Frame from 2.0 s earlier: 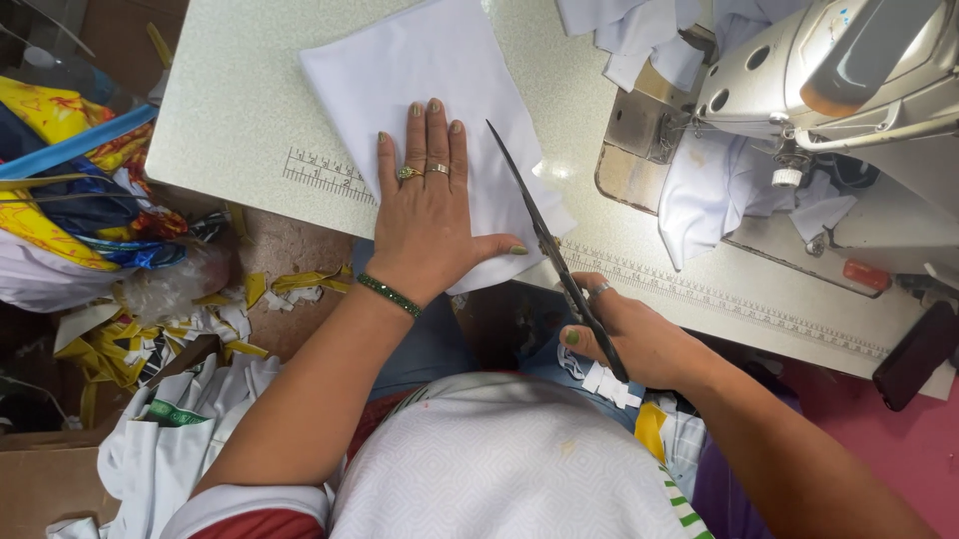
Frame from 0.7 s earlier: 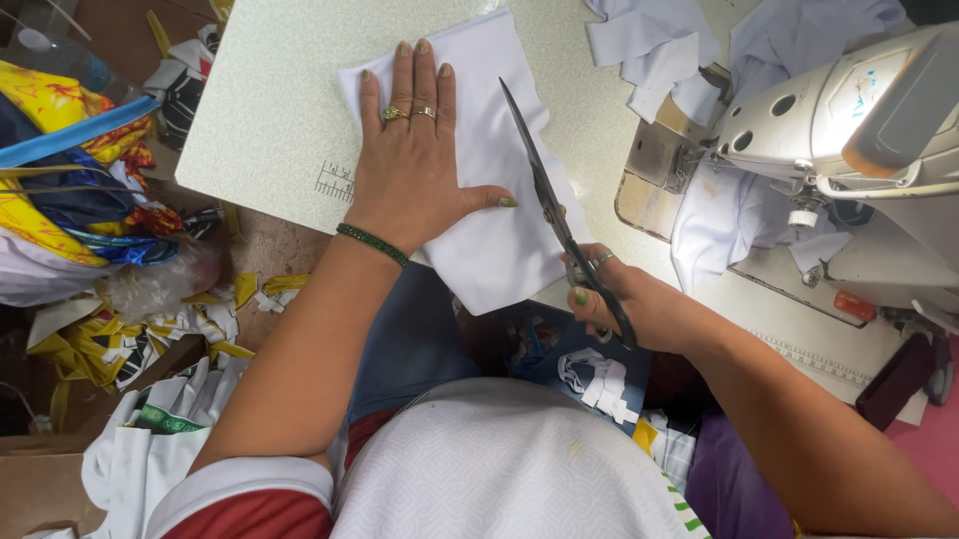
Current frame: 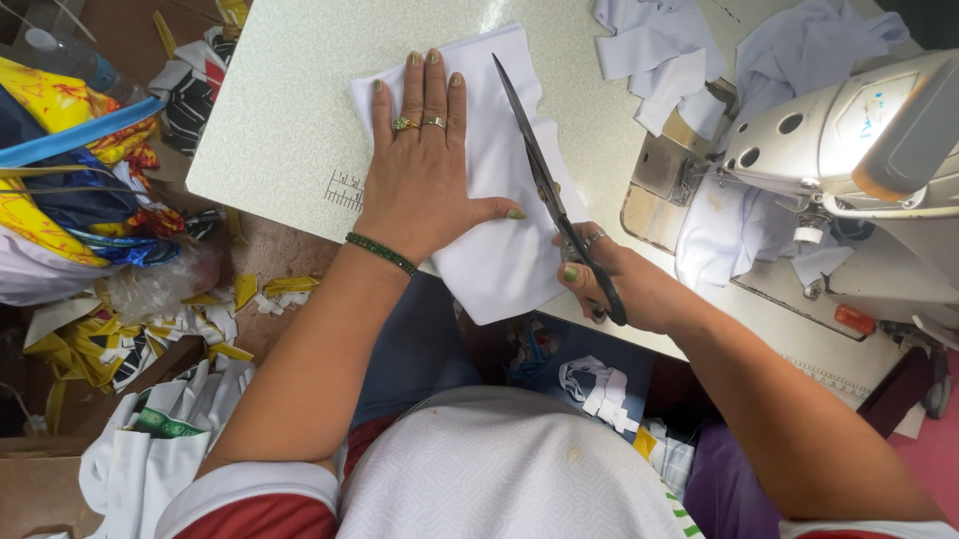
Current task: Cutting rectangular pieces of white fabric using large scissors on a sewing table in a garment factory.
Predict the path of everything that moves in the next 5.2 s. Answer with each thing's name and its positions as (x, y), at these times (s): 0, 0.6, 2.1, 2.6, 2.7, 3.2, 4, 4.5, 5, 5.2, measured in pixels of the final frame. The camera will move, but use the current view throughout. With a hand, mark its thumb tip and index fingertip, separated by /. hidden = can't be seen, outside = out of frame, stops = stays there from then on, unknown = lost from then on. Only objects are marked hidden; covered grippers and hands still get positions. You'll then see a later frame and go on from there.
large black-handled scissors: (551, 196) (539, 166) (546, 137) (604, 156) (634, 201) (684, 282) (690, 279) (689, 281) (693, 282) (692, 274)
white fabric strip: hidden hidden hidden (573, 171) (573, 171) (573, 171) (567, 109) (677, 74) hidden hidden
bunch of white fabric pieces: (661, 60) (661, 60) (661, 60) (661, 60) (661, 60) (681, 45) (662, 47) (683, 56) (665, 50) (665, 50)
left hand: (525, 211)/(456, 72) (523, 210)/(456, 71) (519, 205)/(462, 74) (512, 172)/(453, 42) (534, 133)/(480, 17) (623, 81)/(637, 31) (629, 7)/outside (684, 88)/(692, 34) (607, 64)/outside (538, 171)/(486, 69)
right hand: (560, 263)/(556, 253) (543, 232)/(544, 232) (528, 194)/(559, 187) (596, 243)/(616, 200) (631, 298)/(658, 233) (654, 340)/(720, 299) stops

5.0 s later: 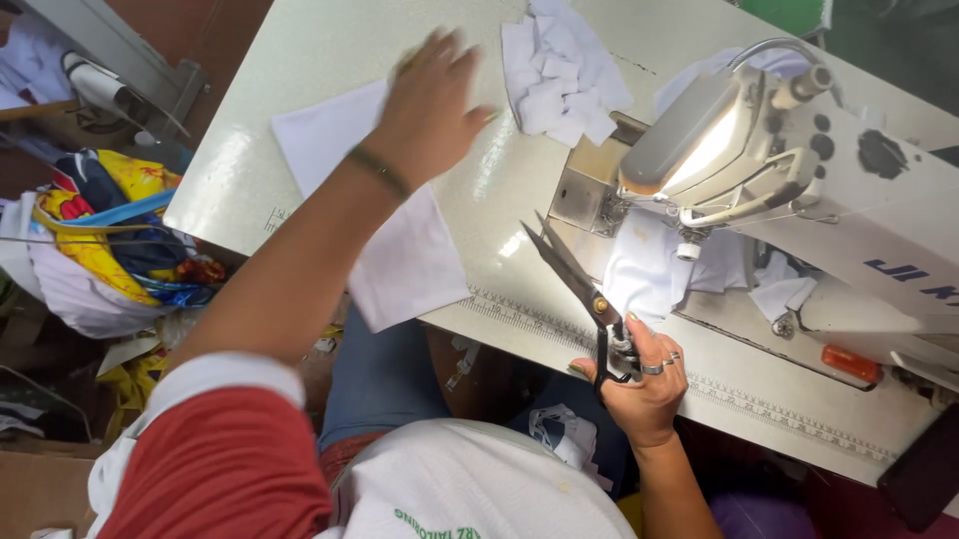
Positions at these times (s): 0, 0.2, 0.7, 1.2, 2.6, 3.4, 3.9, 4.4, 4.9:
large black-handled scissors: (601, 305) (601, 298) (566, 400) (499, 350) (477, 297) (465, 268) (457, 257) (458, 252) (444, 234)
folded white fabric: (378, 210) (372, 201) (388, 185) (398, 201) stops
left hand: (496, 115)/(482, 56) (440, 205)/(390, 126) (434, 268)/(378, 160) (449, 297)/(390, 190) (455, 309)/(392, 195) (424, 240)/(357, 137) stops
right hand: (573, 365)/(633, 324) (575, 365)/(632, 318) (611, 491)/(572, 440) (495, 443)/(509, 378) (468, 371)/(491, 346) (458, 339)/(479, 308) (457, 332)/(475, 304) (451, 318)/(473, 306) (435, 292)/(459, 285)

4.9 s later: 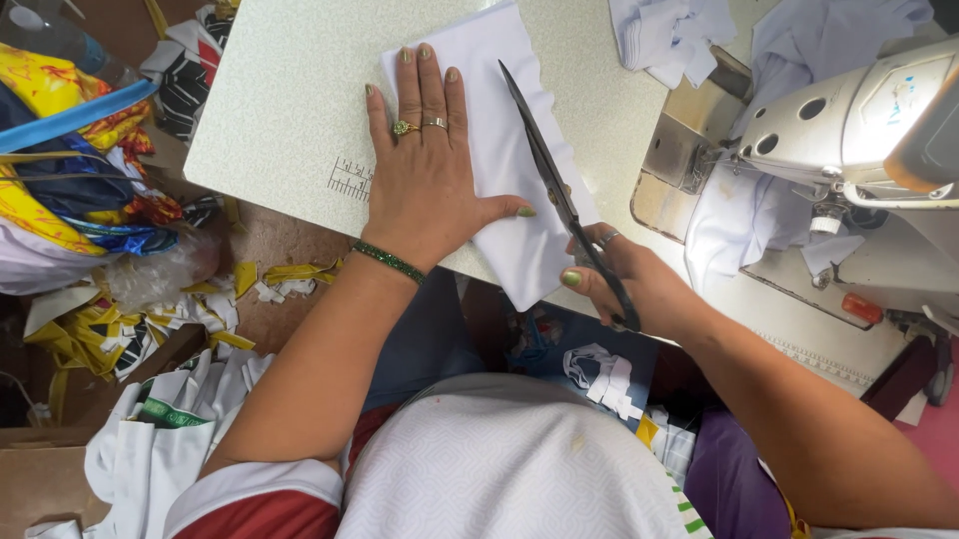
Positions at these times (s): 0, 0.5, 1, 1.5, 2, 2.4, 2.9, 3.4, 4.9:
large black-handled scissors: (563, 202) (546, 170) (538, 146) (530, 117) (529, 116) (526, 109) (687, 262) (707, 279) (625, 327)
folded white fabric: (489, 156) (485, 159) (483, 162) (479, 156) (479, 160) (479, 165) (491, 184) (491, 184) (536, 147)
white fabric strip: hidden hidden hidden hidden hidden (554, 113) (582, 161) (709, 51) hidden
left hand: (532, 210)/(453, 68) (532, 209)/(452, 69) (532, 208)/(454, 68) (532, 207)/(454, 68) (532, 206)/(453, 67) (530, 208)/(455, 70) (567, 122)/(547, 70) unknown
right hand: (564, 273)/(570, 259) (551, 237)/(555, 230) (544, 210)/(544, 206) (532, 190)/(545, 190) (524, 188)/(544, 177) (516, 185)/(543, 159) (658, 336)/(698, 277) (671, 337)/(743, 296) (651, 428)/(625, 351)

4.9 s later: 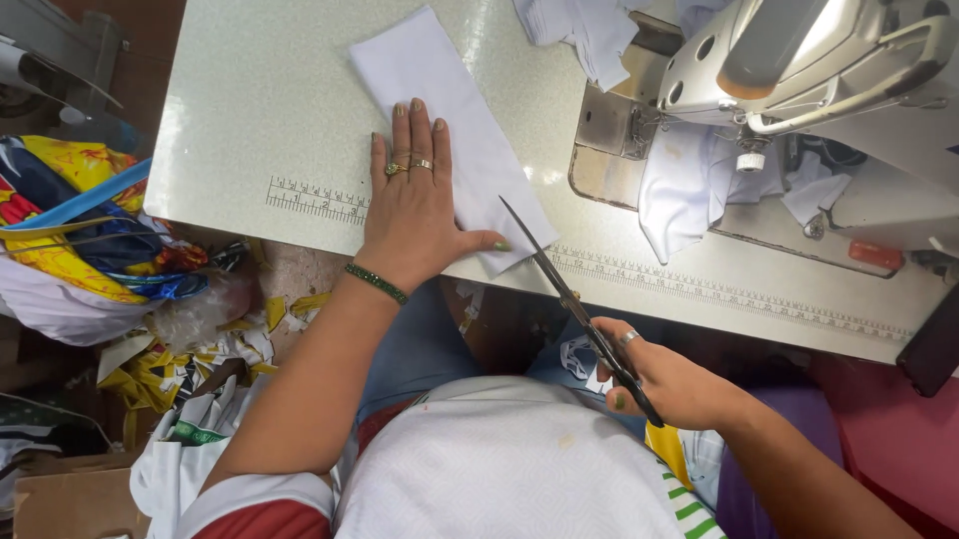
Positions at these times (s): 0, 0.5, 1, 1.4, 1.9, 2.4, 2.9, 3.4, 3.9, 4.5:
large black-handled scissors: (572, 302) (572, 306) (556, 286) (551, 285) (554, 277) (529, 240) (513, 216) (505, 203) (499, 196) (486, 179)
folded white fabric: (453, 141) (450, 139) (457, 159) (466, 168) (467, 167) (448, 160) (434, 159) (430, 158) (427, 164) (428, 174)
left hand: (508, 246)/(439, 118) (509, 247)/(439, 118) (528, 273)/(456, 147) (529, 283)/(462, 157) (530, 275)/(460, 151) (490, 221)/(411, 97) stops
right hand: (600, 399)/(584, 328) (578, 383)/(583, 348) (558, 364)/(568, 316) (557, 367)/(565, 327) (551, 353)/(565, 322) (537, 323)/(547, 286) (527, 293)/(535, 263) (520, 278)/(524, 258) (507, 258)/(518, 250) (492, 235)/(507, 227)

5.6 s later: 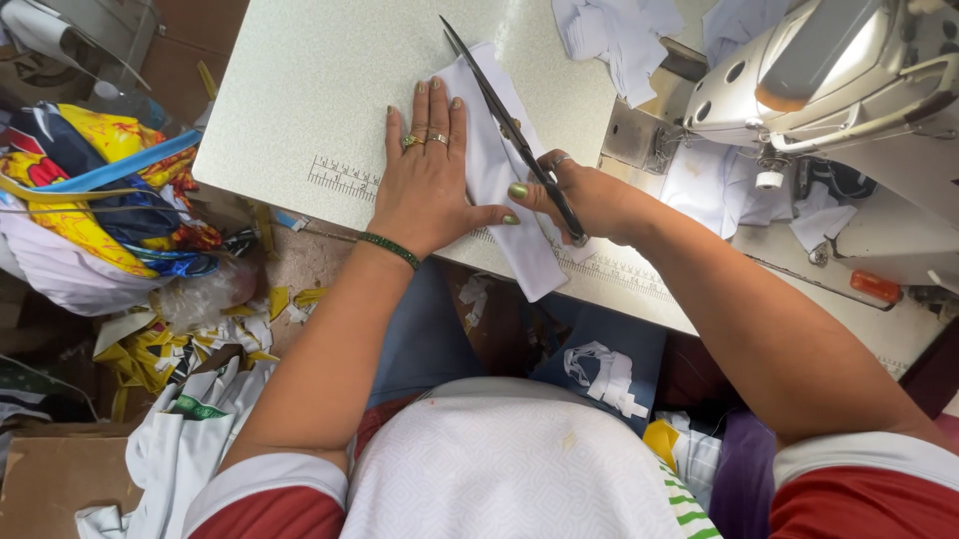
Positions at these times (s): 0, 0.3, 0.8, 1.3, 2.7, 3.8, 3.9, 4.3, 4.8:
large black-handled scissors: (512, 132) (531, 130) (710, 256) (721, 273) (711, 282) (598, 297) (599, 301) (605, 308) (633, 314)
folded white fabric: (489, 177) (501, 187) (495, 165) (495, 165) (425, 93) (478, 137) (473, 135) (473, 140) (501, 184)
white fabric strip: hidden (546, 153) (570, 176) (647, 2) hidden hidden hidden hidden hidden
left hand: (523, 214)/(457, 97) (515, 213)/(461, 92) (570, 193)/(560, 165) outside (323, 119)/(389, 101) (388, 31)/(385, 40) (383, 25)/(379, 36) (361, 51)/(361, 44) (506, 211)/(492, 128)
right hand: (511, 191)/(534, 179) (525, 191)/(548, 170) (669, 313)/(731, 260) (678, 320)/(759, 283) (693, 368)/(723, 304) (625, 375)/(616, 324) (625, 378)/(616, 329) (646, 389)/(627, 340) (674, 395)/(651, 342)

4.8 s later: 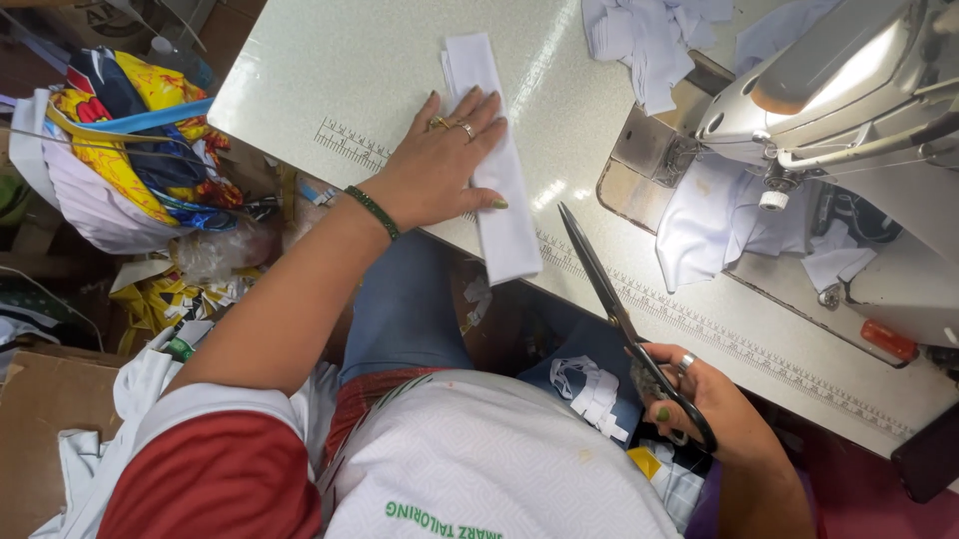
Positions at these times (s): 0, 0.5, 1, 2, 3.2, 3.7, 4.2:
large black-handled scissors: (620, 320) (592, 317) (586, 328) (574, 317) (550, 260) (541, 243) (534, 229)
folded white fabric: (493, 159) (481, 146) (474, 148) (457, 142) (441, 122) (433, 113) (421, 105)
left hand: (504, 196)/(501, 110) (500, 140)/(461, 38) (517, 246)/(471, 124) (519, 248)/(468, 125) (520, 248)/(469, 127) (495, 193)/(442, 85) (495, 193)/(439, 85)
right hand: (647, 408)/(636, 354) (614, 405)/(605, 356) (605, 416)/(594, 362) (576, 393)/(581, 355) (545, 338)/(559, 311) (535, 318)/(556, 277) (527, 307)/(548, 277)

